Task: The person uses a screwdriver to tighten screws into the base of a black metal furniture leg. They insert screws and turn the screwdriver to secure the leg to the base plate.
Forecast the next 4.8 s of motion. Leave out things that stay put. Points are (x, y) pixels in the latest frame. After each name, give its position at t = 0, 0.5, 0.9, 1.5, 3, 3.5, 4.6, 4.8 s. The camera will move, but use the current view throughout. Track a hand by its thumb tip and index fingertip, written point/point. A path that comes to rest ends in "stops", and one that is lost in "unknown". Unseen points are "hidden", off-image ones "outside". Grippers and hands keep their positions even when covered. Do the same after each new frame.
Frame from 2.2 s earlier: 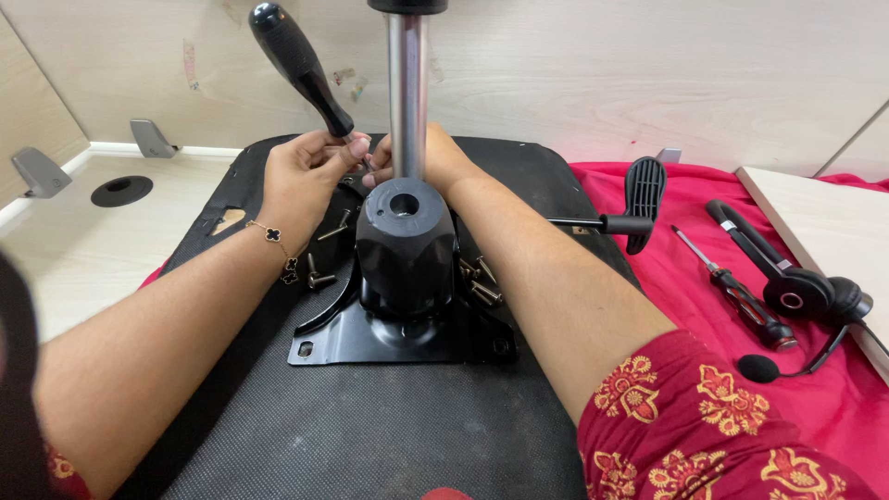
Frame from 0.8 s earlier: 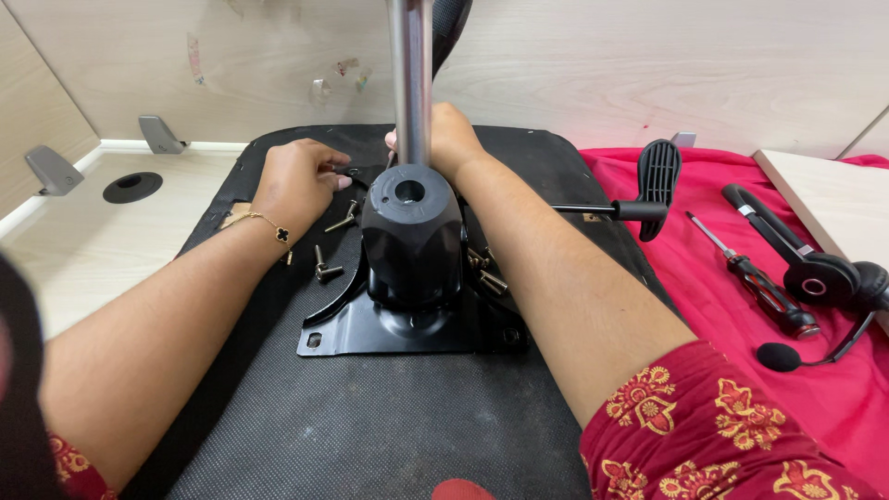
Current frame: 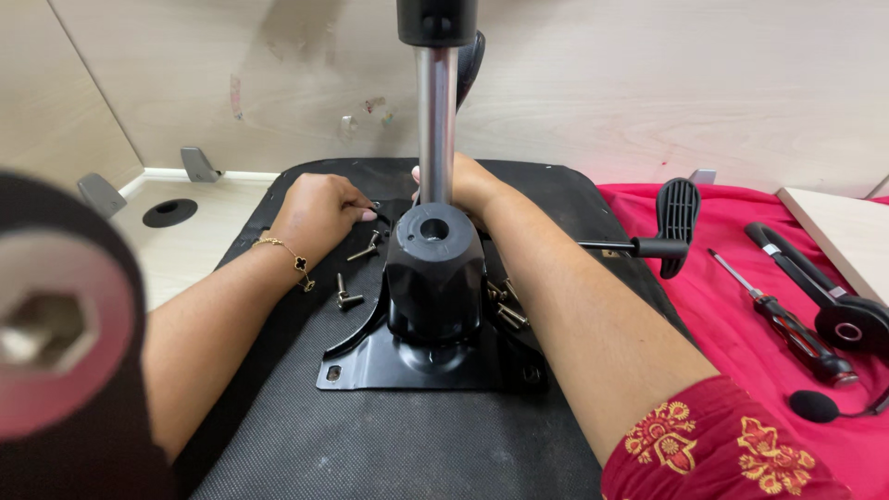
large black-handled screwdriver: (465, 75) (470, 71) (416, 162) (472, 71) (472, 70) stops
silver screw: (375, 206) (380, 204) (375, 204) (377, 215) (377, 203) (378, 203) (339, 199) (366, 186)
left hand: (370, 215)/(366, 202) (373, 214)/(369, 202) (372, 217)/(364, 205) (381, 232)/(365, 224) (372, 211)/(364, 204) (368, 209)/(366, 203) (350, 176)/(351, 178) (360, 192)/(367, 167)
right hand: (414, 170)/(413, 175) (418, 172)/(420, 173) (405, 172)/(414, 171) (401, 165)/(404, 169) (407, 157)/(409, 160) (399, 162)/(404, 161) (399, 154)/(402, 158) (399, 155)/(400, 160)

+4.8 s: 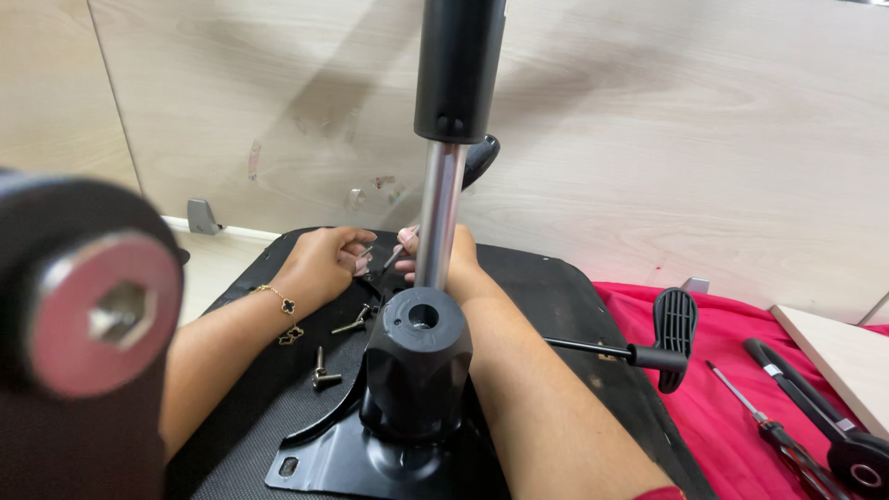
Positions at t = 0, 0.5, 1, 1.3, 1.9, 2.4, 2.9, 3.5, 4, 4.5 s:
silver screw: (367, 257) (366, 267) (372, 274) stops
left hand: (359, 263)/(370, 239) (368, 253)/(360, 257) (376, 263)/(372, 266) (375, 265)/(360, 261) (379, 273)/(377, 262) (379, 269)/(372, 256) (378, 266)/(382, 250) stops

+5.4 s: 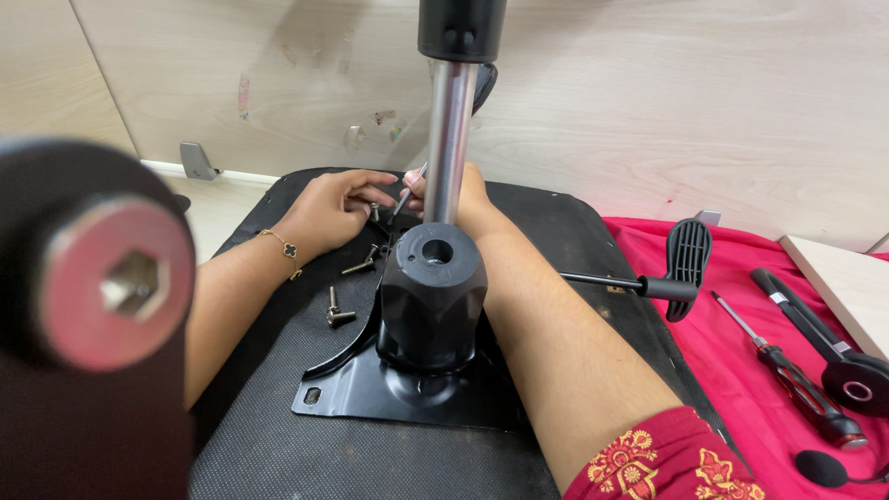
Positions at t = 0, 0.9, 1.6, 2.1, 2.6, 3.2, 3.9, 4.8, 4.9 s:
left hand: (366, 210)/(393, 181) (379, 209)/(377, 185) (383, 210)/(387, 189) (376, 210)/(377, 192) (375, 207)/(390, 189) (383, 211)/(376, 191) (376, 205)/(385, 188) (382, 208)/(379, 192) (375, 210)/(371, 193)

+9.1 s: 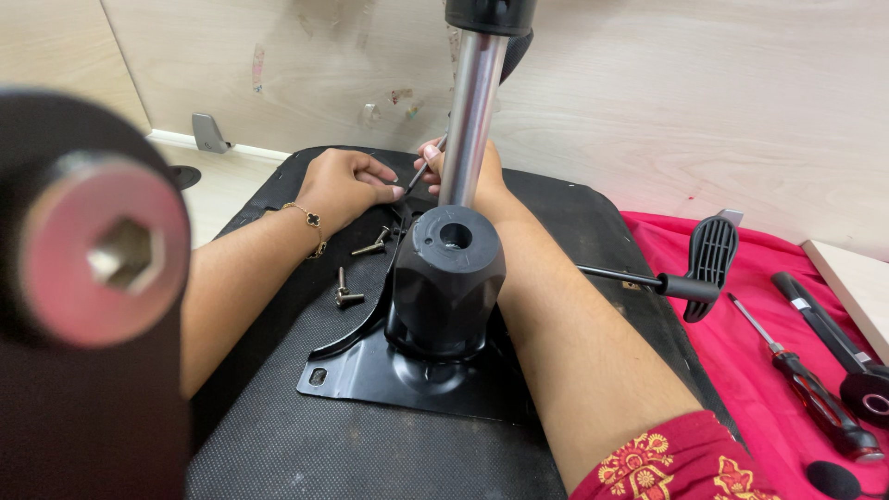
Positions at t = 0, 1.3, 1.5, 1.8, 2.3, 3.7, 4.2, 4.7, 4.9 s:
left hand: (391, 197)/(385, 182) (391, 195)/(395, 181) (391, 195)/(388, 183) (396, 193)/(402, 178) (395, 192)/(400, 180) (363, 128)/(392, 171) (362, 127)/(388, 171) (362, 132)/(377, 176) (370, 136)/(387, 175)

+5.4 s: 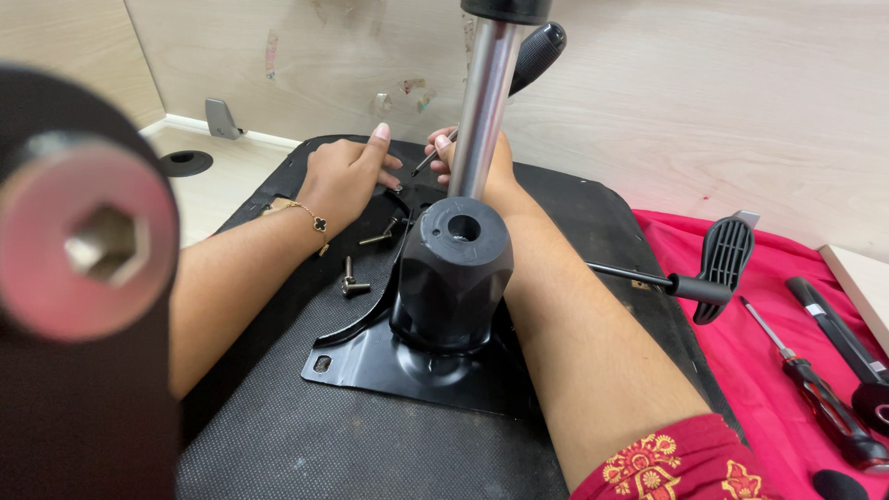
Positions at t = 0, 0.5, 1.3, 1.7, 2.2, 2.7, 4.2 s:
left hand: (385, 128)/(393, 169) (385, 127)/(393, 164) (394, 141)/(398, 174) (392, 139)/(394, 175) (388, 146)/(390, 177) (397, 185)/(399, 178) (406, 187)/(401, 189)

